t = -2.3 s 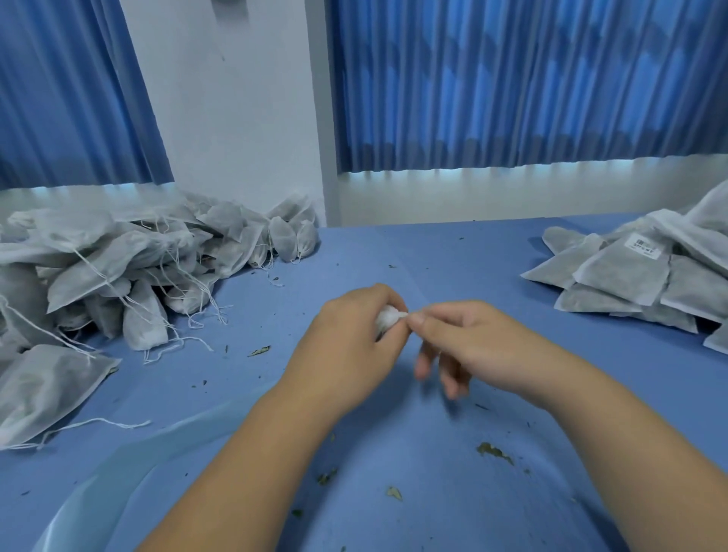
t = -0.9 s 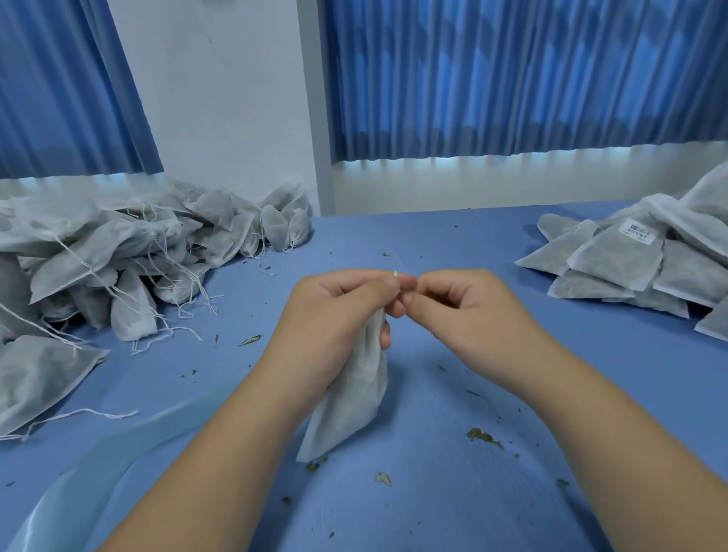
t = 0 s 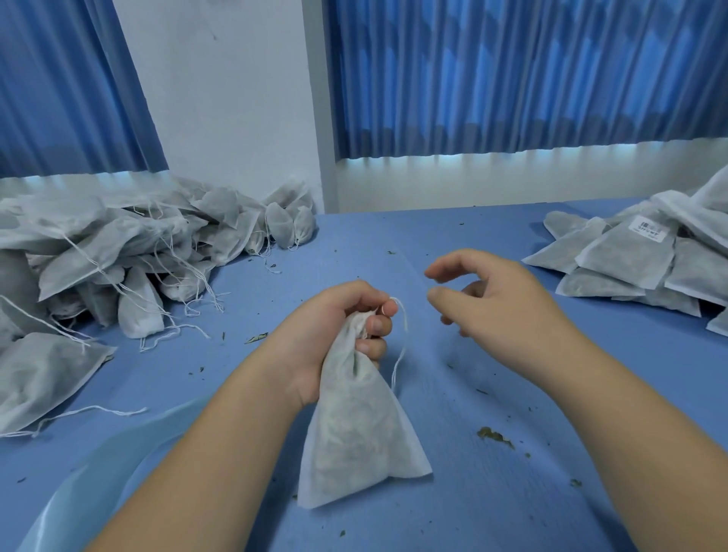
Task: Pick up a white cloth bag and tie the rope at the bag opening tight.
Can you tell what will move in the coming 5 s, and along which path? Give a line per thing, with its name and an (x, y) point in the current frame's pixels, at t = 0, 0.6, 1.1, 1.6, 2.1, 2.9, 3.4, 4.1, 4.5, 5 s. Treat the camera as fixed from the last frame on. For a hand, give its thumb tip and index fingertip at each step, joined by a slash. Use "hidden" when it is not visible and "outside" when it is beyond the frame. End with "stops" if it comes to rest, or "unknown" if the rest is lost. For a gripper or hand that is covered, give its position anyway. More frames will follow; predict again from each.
white cloth drawstring bag: (358, 427) (355, 431) (347, 435) (341, 440) (333, 436) (336, 434) (343, 435) (342, 437) (351, 430) (351, 433)
left hand: (392, 306)/(389, 317) (395, 312)/(393, 322) (402, 320)/(397, 333) (407, 328)/(408, 342) (410, 335)/(409, 341) (409, 328)/(402, 342) (408, 319)/(396, 339) (406, 319)/(404, 333) (395, 311)/(394, 329) (404, 309)/(397, 330)
right hand: (430, 287)/(423, 278) (401, 308)/(403, 323) (400, 321)/(406, 333) (419, 330)/(412, 341) (419, 333)/(418, 346) (411, 324)/(407, 316) (413, 333)/(409, 344) (407, 324)/(410, 337) (417, 300)/(420, 317) (397, 316)/(400, 332)

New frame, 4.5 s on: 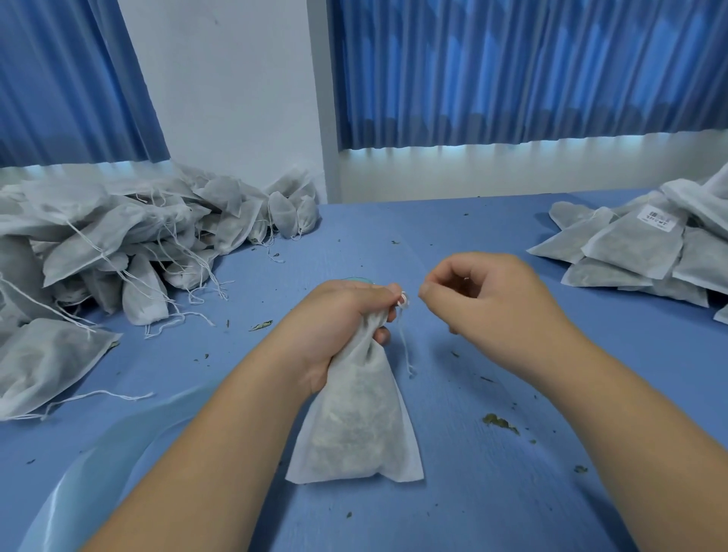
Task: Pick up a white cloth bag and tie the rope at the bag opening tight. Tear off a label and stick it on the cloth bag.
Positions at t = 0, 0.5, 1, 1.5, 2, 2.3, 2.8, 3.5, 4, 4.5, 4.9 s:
white cloth drawstring bag: (357, 415) (356, 418) (346, 414) (355, 405) (387, 384) (419, 386) (399, 314) (299, 297) (293, 323) (307, 355) (308, 355)
light blue label roll with trailing backing strip: (358, 280) (358, 280) (358, 280) (358, 280) (358, 280) (358, 280) (358, 280) (358, 280) (332, 306) (346, 298) (351, 297)
left hand: (401, 298)/(400, 316) (410, 297)/(403, 317) (409, 302)/(406, 321) (402, 289)/(397, 309) (435, 324)/(434, 305) (449, 352)/(429, 366) (402, 267)/(397, 303) (301, 282)/(305, 287) (307, 302)/(312, 312) (326, 324)/(328, 339) (326, 325)/(325, 337)
right hand: (423, 287)/(427, 304) (403, 303)/(406, 319) (443, 274)/(447, 285) (445, 273)/(447, 286) (496, 227)/(531, 245) (516, 218)/(542, 238) (408, 308)/(401, 312) (416, 312)/(400, 300) (346, 328)/(331, 314) (342, 333)/(358, 343) (338, 338)/(357, 347)

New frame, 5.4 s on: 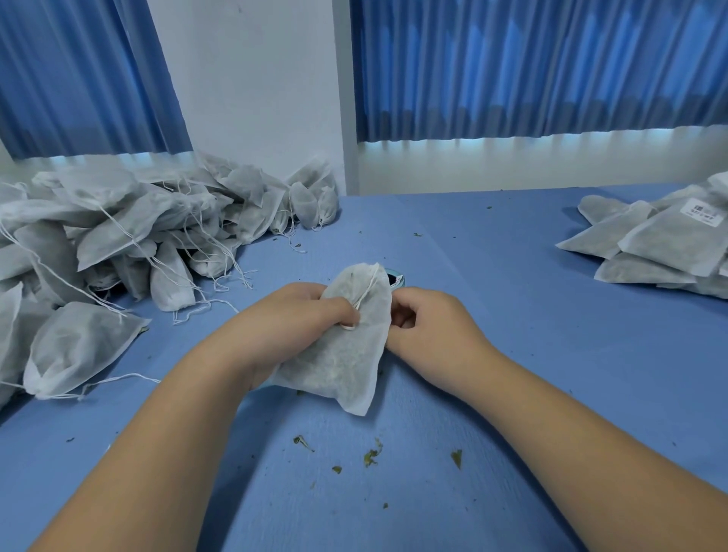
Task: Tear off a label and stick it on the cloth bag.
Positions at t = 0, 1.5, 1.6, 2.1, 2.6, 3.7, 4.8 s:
white cloth drawstring bag: (341, 345) (387, 376) (393, 376) (387, 362) (374, 339) (397, 335) (442, 309)
white printed label: hidden (402, 272) (402, 274) (394, 286) (388, 297) (401, 311) (443, 282)
light blue label roll with trailing backing strip: (395, 286) (369, 288) stops
left hand: (358, 317)/(360, 327) (415, 328)/(418, 333) (415, 336)/(425, 339) (397, 330)/(420, 328) (379, 294)/(404, 307) (404, 274)/(402, 300) (412, 268)/(429, 289)
right hand: (372, 325)/(377, 328) (424, 295)/(396, 261) (419, 295)/(402, 267) (426, 288)/(403, 289) (420, 316)/(383, 306) (405, 279)/(409, 283) (455, 272)/(439, 285)

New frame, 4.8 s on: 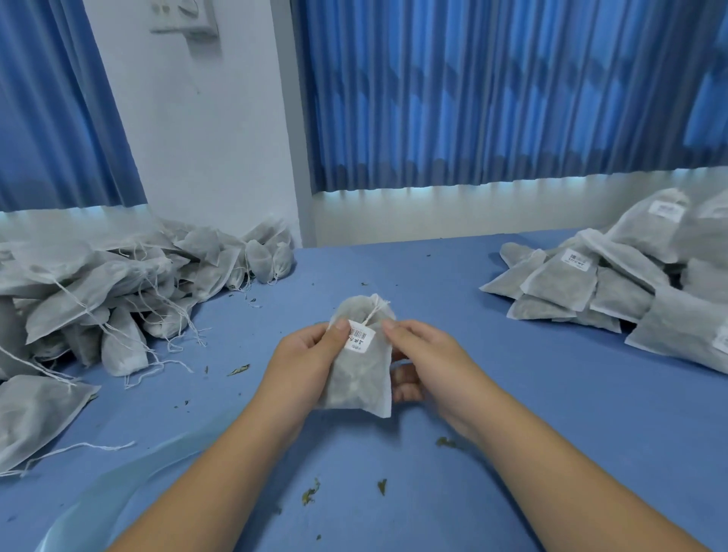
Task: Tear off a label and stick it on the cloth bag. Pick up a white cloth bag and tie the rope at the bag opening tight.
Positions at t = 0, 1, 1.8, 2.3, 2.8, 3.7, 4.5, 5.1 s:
white cloth drawstring bag: (359, 359) (717, 249) (636, 229) stops
white printed label: (358, 337) outside (641, 228) stops
white cloth drawstring bag: (123, 343) (123, 343) (123, 343) (123, 343) (123, 328) (347, 278) (411, 294) (407, 341)
left hand: (345, 322)/(361, 339) (604, 284)/(598, 276) (446, 294)/(456, 295) (230, 328)/(231, 342) (136, 363)/(113, 354) (342, 269)/(355, 275) (404, 288)/(411, 276) (413, 328)/(422, 328)
right hand: (379, 323)/(369, 335) (699, 283)/(723, 283) (515, 296)/(529, 297) (321, 328)/(324, 332) (310, 341)/(312, 346) (345, 285)/(352, 269) (406, 305)/(402, 317) (441, 310)/(449, 322)

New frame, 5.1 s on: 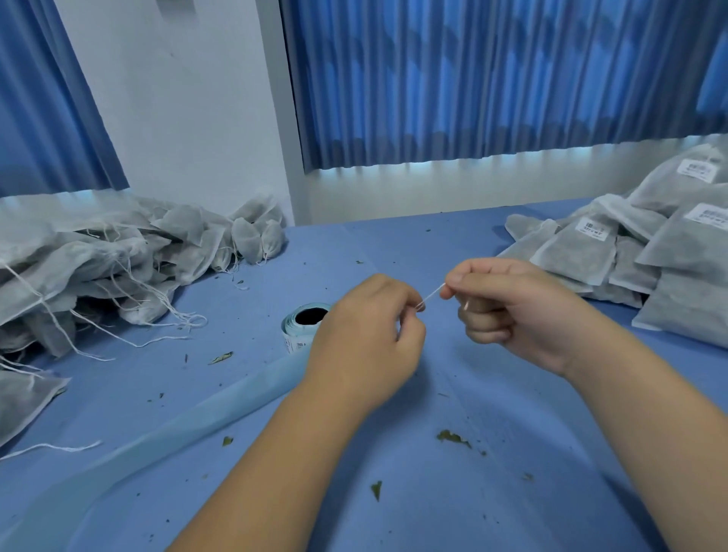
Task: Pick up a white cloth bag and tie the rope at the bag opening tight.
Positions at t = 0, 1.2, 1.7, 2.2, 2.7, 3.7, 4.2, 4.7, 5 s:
white cloth drawstring bag: (400, 324) (358, 409) (365, 426) (366, 433) (365, 438) (365, 423) (366, 425) (370, 428) (376, 426)
left hand: (408, 309)/(419, 309) (415, 309)/(424, 327) (388, 309)/(388, 319) (403, 316)/(408, 331) (414, 327)/(417, 342) (408, 312)/(405, 321) (412, 309)/(405, 327) (411, 304)/(409, 323) (411, 307)/(415, 325)
right hand: (440, 288)/(449, 301) (421, 299)/(431, 319) (445, 278)/(437, 274) (408, 314)/(412, 324) (425, 329)/(420, 339) (420, 315)/(428, 311) (420, 317)/(409, 316) (421, 324)/(414, 329) (415, 321)/(418, 314)

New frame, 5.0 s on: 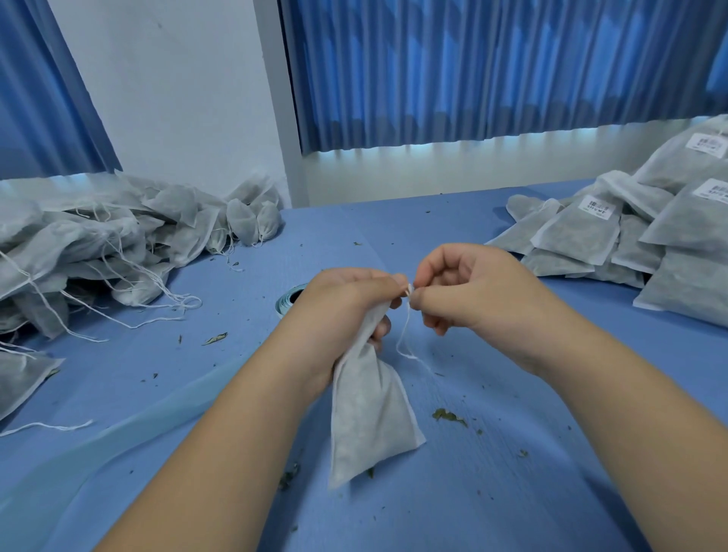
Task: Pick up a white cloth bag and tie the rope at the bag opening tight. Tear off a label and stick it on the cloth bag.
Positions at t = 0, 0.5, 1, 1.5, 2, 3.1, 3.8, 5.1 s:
white cloth drawstring bag: (370, 404) (366, 405) (371, 396) (363, 402) (361, 398) (429, 387) (399, 318) (184, 403)
light blue label roll with trailing backing strip: (289, 300) (289, 300) (289, 300) (289, 300) (289, 300) (289, 300) (289, 300) (270, 321)
left hand: (407, 284)/(410, 302) (405, 287)/(404, 299) (398, 282)/(396, 298) (404, 288)/(394, 308) (404, 278)/(402, 301) (451, 349)/(440, 366) (404, 273)/(403, 303) (160, 362)/(137, 395)
right hand: (411, 299)/(414, 292) (404, 292)/(411, 292) (398, 293)/(398, 306) (417, 290)/(429, 309) (433, 258)/(438, 265) (502, 199)/(525, 212) (415, 297)/(394, 299) (288, 352)/(267, 332)

